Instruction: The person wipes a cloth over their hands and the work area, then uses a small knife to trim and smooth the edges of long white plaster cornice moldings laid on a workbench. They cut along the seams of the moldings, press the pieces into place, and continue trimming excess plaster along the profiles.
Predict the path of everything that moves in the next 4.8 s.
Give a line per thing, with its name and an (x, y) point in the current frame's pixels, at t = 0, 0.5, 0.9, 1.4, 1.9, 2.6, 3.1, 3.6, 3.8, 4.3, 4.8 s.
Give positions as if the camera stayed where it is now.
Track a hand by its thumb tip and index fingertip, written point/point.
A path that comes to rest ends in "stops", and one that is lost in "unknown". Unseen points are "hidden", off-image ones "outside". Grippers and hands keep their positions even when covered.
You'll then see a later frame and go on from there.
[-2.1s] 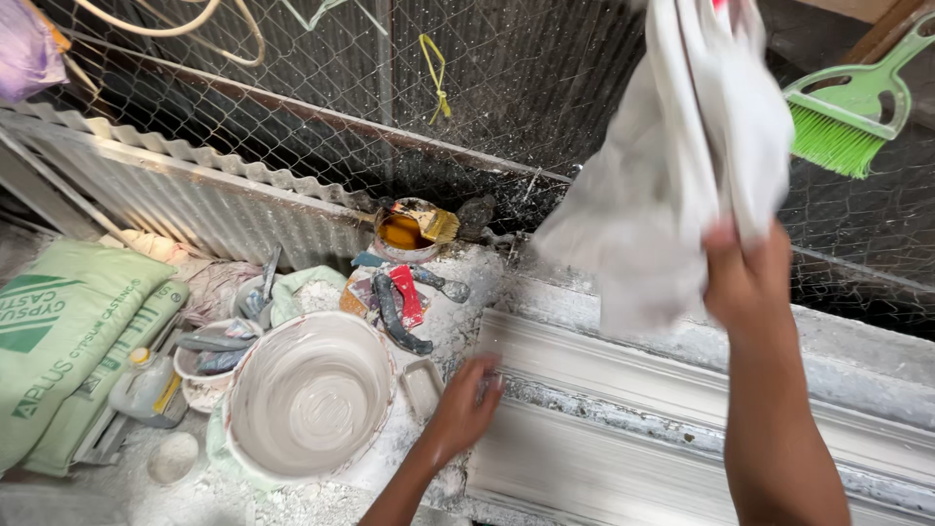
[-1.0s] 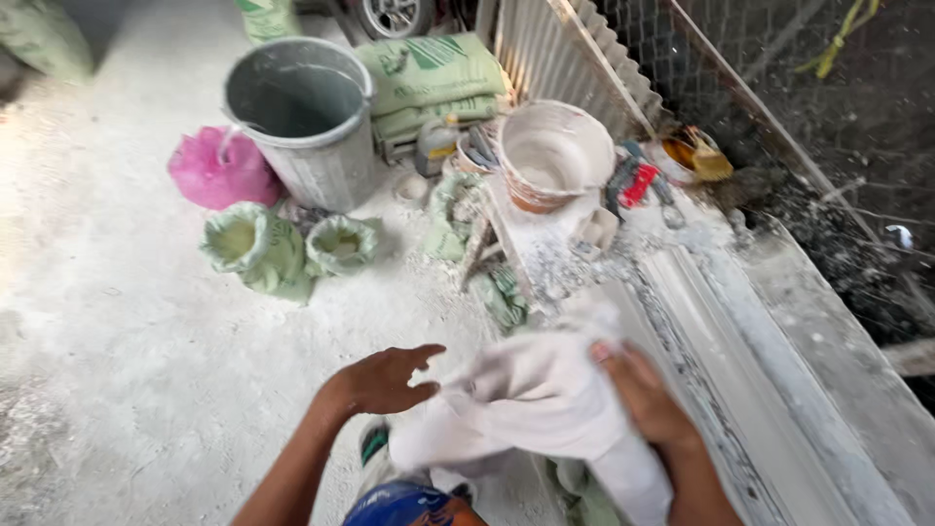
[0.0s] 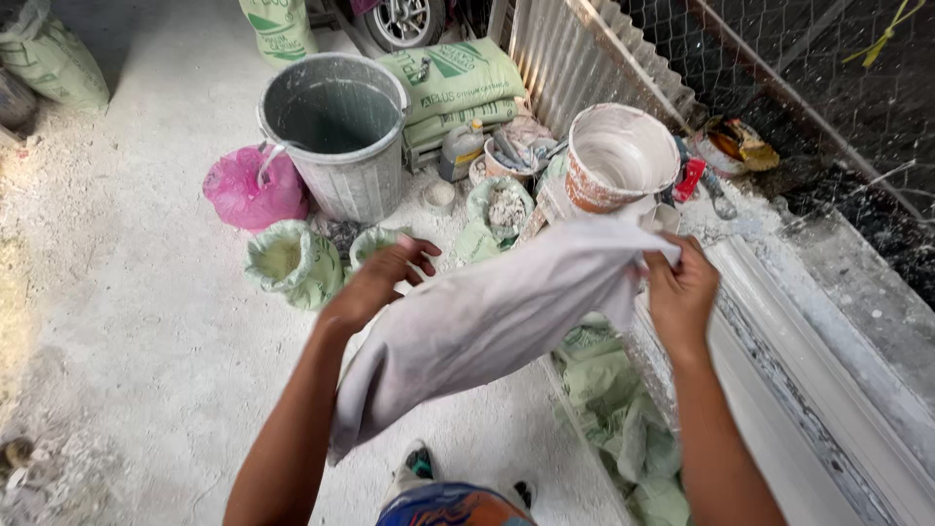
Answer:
white cloth: (489, 314) (512, 368) (487, 362) (482, 381) (456, 358) (558, 456) (536, 461) (498, 401) (503, 386) (485, 404) (489, 355)
left hand: (420, 267)/(439, 292) (550, 354)/(570, 372) (519, 315)/(539, 326) (490, 318)/(510, 324) (462, 297)/(481, 307) (585, 466)/(573, 472) (603, 489)/(590, 491) (537, 383)/(543, 399) (552, 369)/(562, 381) (508, 341)/(520, 349) (514, 333)/(516, 314)
right hand: (644, 252)/(640, 240) (477, 281)/(478, 262) (537, 325)/(512, 326) (506, 338)/(478, 341) (475, 373)/(468, 354) (521, 489)/(499, 491) (501, 478)/(477, 470) (573, 406)/(578, 388) (544, 360)/(571, 334) (501, 358)/(501, 323) (537, 353)/(507, 339)

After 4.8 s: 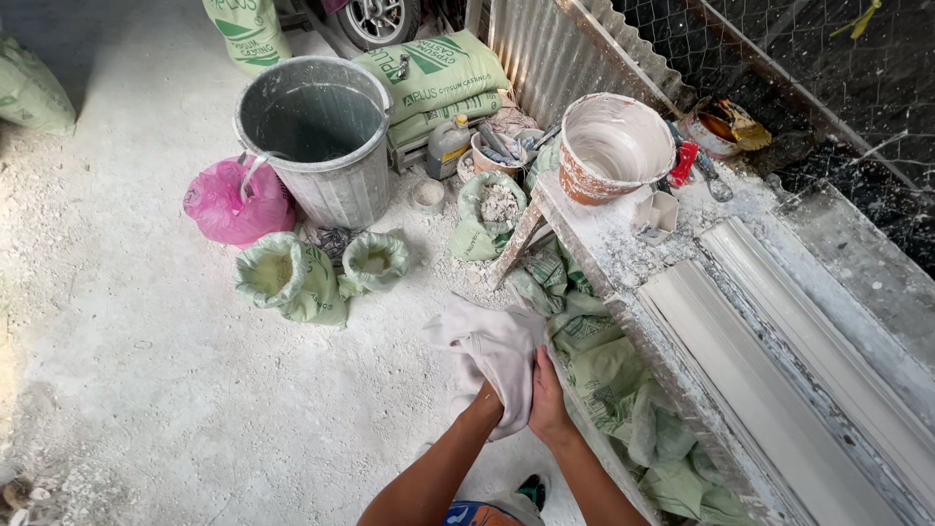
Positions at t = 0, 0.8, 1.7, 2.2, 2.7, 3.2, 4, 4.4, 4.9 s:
white cloth: (494, 355) (495, 365) (558, 363) (499, 387) (605, 379) (552, 353) (628, 385) (730, 199) outside
left hand: (518, 332)/(518, 312) (537, 326)/(548, 296) (549, 417)/(569, 393) (547, 374)/(564, 346) (519, 477)/(537, 465) (538, 285)/(606, 272) (626, 414)/(613, 362) (743, 268)/(753, 252) outside
right hand: (543, 350)/(511, 337) (507, 378)/(498, 349) (562, 319)/(545, 295) (544, 336)/(537, 312) (645, 313)/(634, 292) (595, 340)/(584, 317) (758, 449)/(699, 397) (719, 376)/(695, 361) (702, 362)/(686, 361)

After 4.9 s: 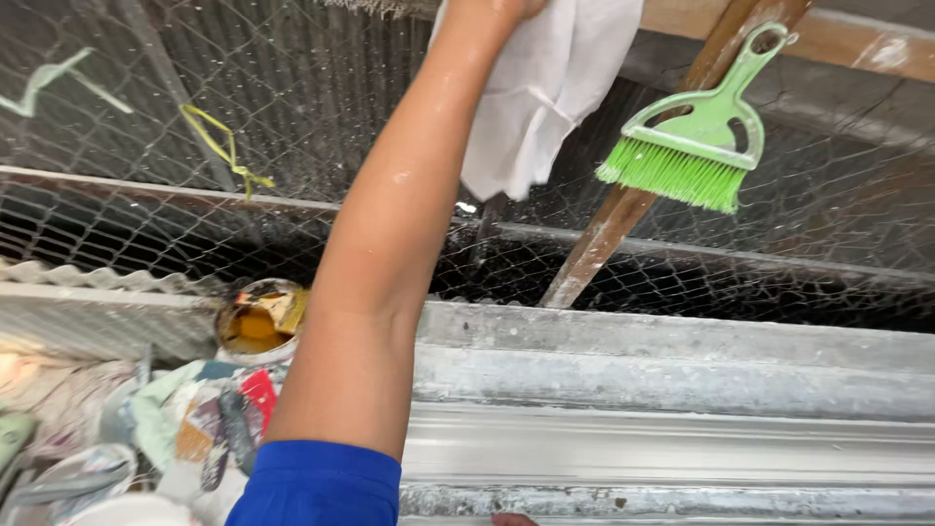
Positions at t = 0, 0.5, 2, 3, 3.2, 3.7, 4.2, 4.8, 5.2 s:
white cloth: (544, 88) (513, 165) (513, 165) (513, 165) (513, 165) (513, 165) hidden hidden hidden
plaster-coated orange mixing bucket: (129, 513) (129, 513) (129, 513) (129, 513) (129, 513) (129, 513) (129, 513) outside outside
left hand: (488, 103)/(475, 105) (454, 120)/(446, 116) outside outside outside outside outside outside outside
right hand: (489, 501)/(480, 493) outside outside outside outside outside outside outside/(358, 525) outside/(368, 519)

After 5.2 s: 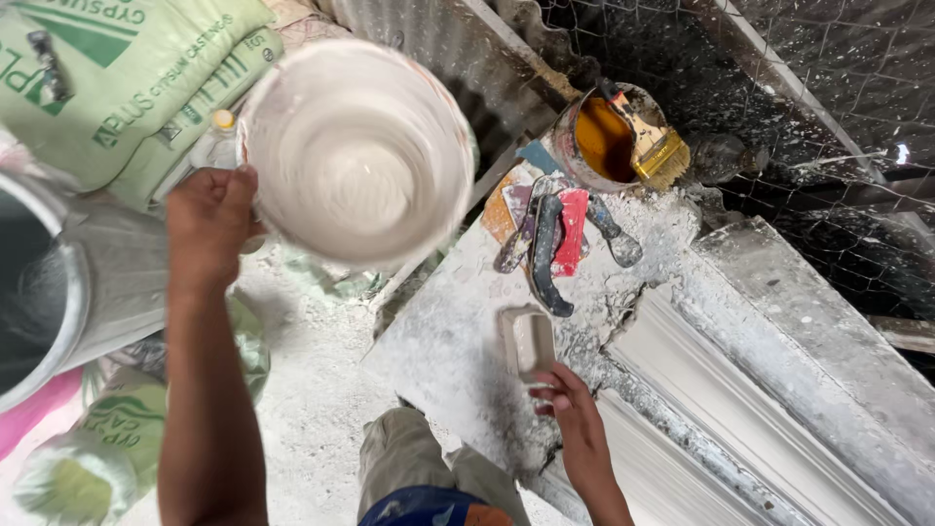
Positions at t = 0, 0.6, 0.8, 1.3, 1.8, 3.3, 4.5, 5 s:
plaster-coated orange mixing bucket: (358, 156) (426, 132) (433, 143) stops
small rectangular plastic container: (527, 342) (527, 342) (527, 342) (527, 342) (527, 342) (523, 339) (490, 275) (491, 278)
putty knife with dark purple handle: (516, 240) (516, 240) (516, 240) (516, 240) hidden (444, 367) (404, 337) (417, 347)
left hand: (247, 174)/(253, 187) (395, 152)/(400, 168) (413, 157)/(409, 170) (506, 267)/(494, 240) (475, 214)/(458, 175) (443, 378)/(454, 381) (406, 356)/(411, 326) (377, 319)/(367, 283)
right hand: (561, 395)/(553, 365) (592, 493)/(617, 475) (586, 490)/(613, 473) (561, 437)/(594, 423) (583, 444)/(592, 427) (531, 372)/(534, 363) (510, 293)/(502, 285) (556, 378)/(556, 360)

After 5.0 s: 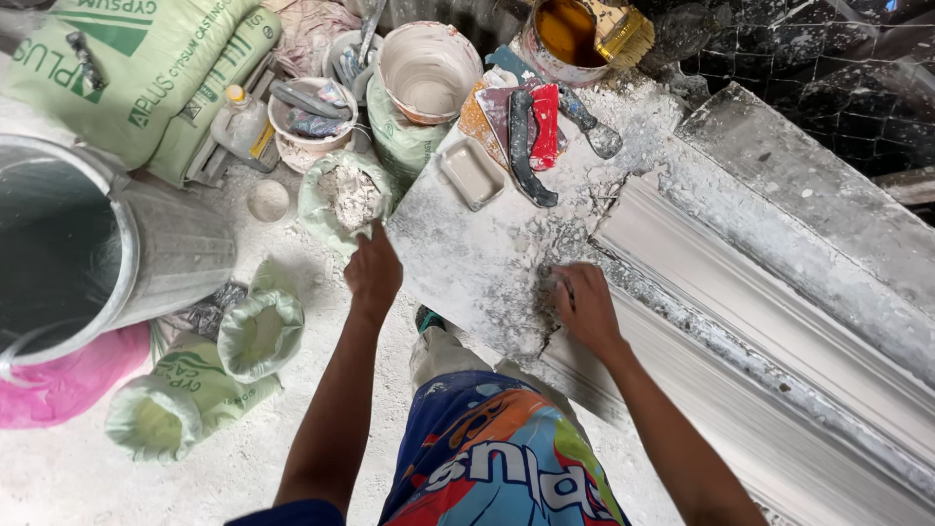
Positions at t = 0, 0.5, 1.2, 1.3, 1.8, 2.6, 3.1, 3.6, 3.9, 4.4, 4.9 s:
putty knife with dark purple handle: (409, 246) (407, 243) (458, 309) (462, 313) (380, 396) (522, 344) (527, 343) (524, 327) (523, 331) (526, 327) (532, 324)
left hand: (386, 248)/(373, 217) (409, 264)/(406, 252) (453, 317)/(442, 306) (453, 315)/(444, 298) (401, 399)/(385, 402) (508, 366)/(513, 343) (517, 366)/(515, 351) (510, 344)/(519, 326) (509, 354)/(515, 333) (515, 353)/(518, 333) (518, 344)/(521, 324)
right hand: (558, 283)/(557, 267) (560, 305)/(557, 284) (571, 307)/(566, 286) (575, 309)/(572, 288) (580, 310)/(577, 292) (541, 338)/(568, 295) (538, 346)/(565, 301) (538, 337)/(566, 294) stops

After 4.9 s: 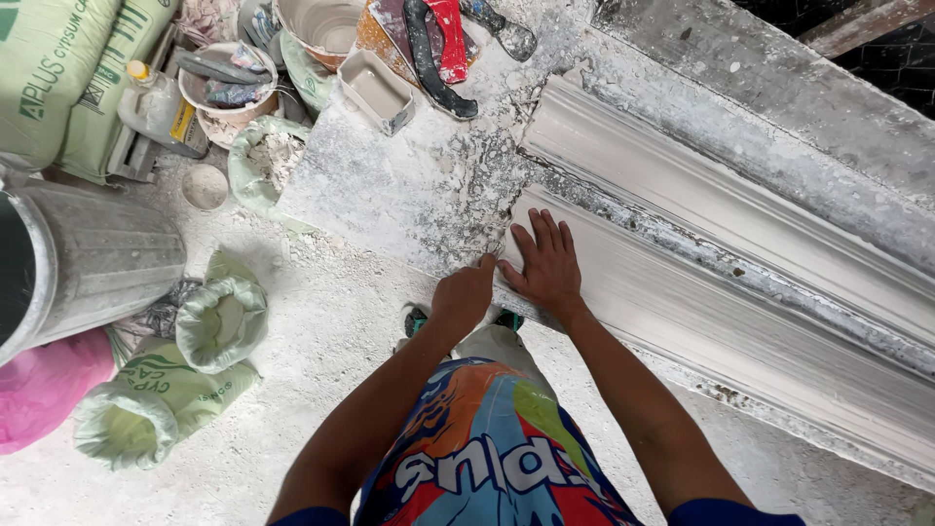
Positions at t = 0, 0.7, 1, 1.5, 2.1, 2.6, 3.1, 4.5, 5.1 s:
putty knife with dark purple handle: (492, 259) (452, 264) (483, 262) (488, 259) (488, 262) (499, 251) (502, 247) (486, 248) (495, 237)
left hand: (481, 280)/(481, 260) (451, 288)/(439, 266) (470, 286)/(468, 269) (471, 282)/(472, 266) (470, 282)/(470, 270) (487, 270)/(486, 265) (487, 271)/(486, 255) (469, 267)/(469, 254) (484, 257)/(481, 250)
right hand: (495, 259)/(511, 220) (490, 231)/(496, 229) (497, 230)/(501, 230) (512, 234)/(522, 230) (512, 238)/(517, 232) (512, 233)/(516, 227) (518, 222)/(520, 219) (510, 245)/(514, 242) (515, 249)/(518, 248)

